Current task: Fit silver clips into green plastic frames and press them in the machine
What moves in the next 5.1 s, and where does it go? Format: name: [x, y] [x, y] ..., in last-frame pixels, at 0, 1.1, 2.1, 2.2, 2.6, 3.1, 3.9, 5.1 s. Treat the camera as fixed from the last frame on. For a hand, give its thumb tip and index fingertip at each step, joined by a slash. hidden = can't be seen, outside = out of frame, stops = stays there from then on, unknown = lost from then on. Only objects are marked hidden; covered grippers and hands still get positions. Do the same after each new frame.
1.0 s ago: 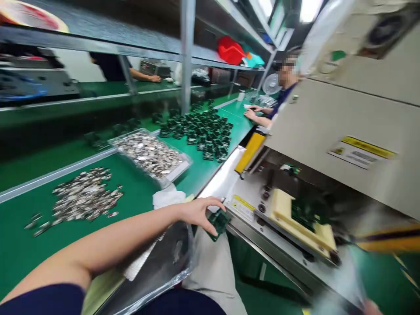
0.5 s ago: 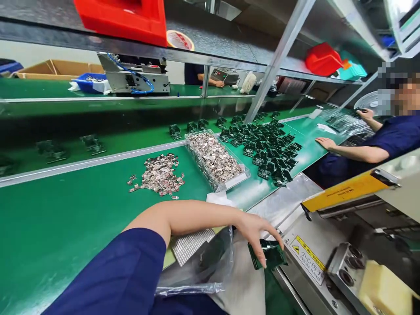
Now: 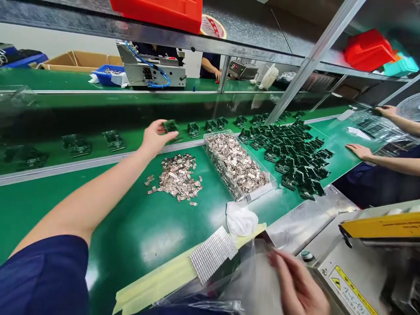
green plastic frame: [170, 128] [117, 139] [119, 225] [125, 224] [179, 215] [199, 236] [201, 243] [225, 237]
small silver clip: hidden hidden [191, 204] [191, 204] [203, 223] [204, 241] [203, 249] [223, 241]
left hand: [178, 136]/[170, 124] [122, 143]/[109, 130] [116, 237]/[125, 199] [125, 236]/[132, 203] [184, 234]/[175, 206] [202, 255]/[195, 227] [203, 244]/[200, 229] [230, 240]/[222, 223]
right hand: [259, 250]/[256, 240] [200, 184]/[193, 179] [193, 215]/[190, 215] [193, 215]/[190, 218] [204, 223]/[205, 224] [206, 241]/[205, 241] [207, 246]/[215, 249] [227, 265]/[219, 278]

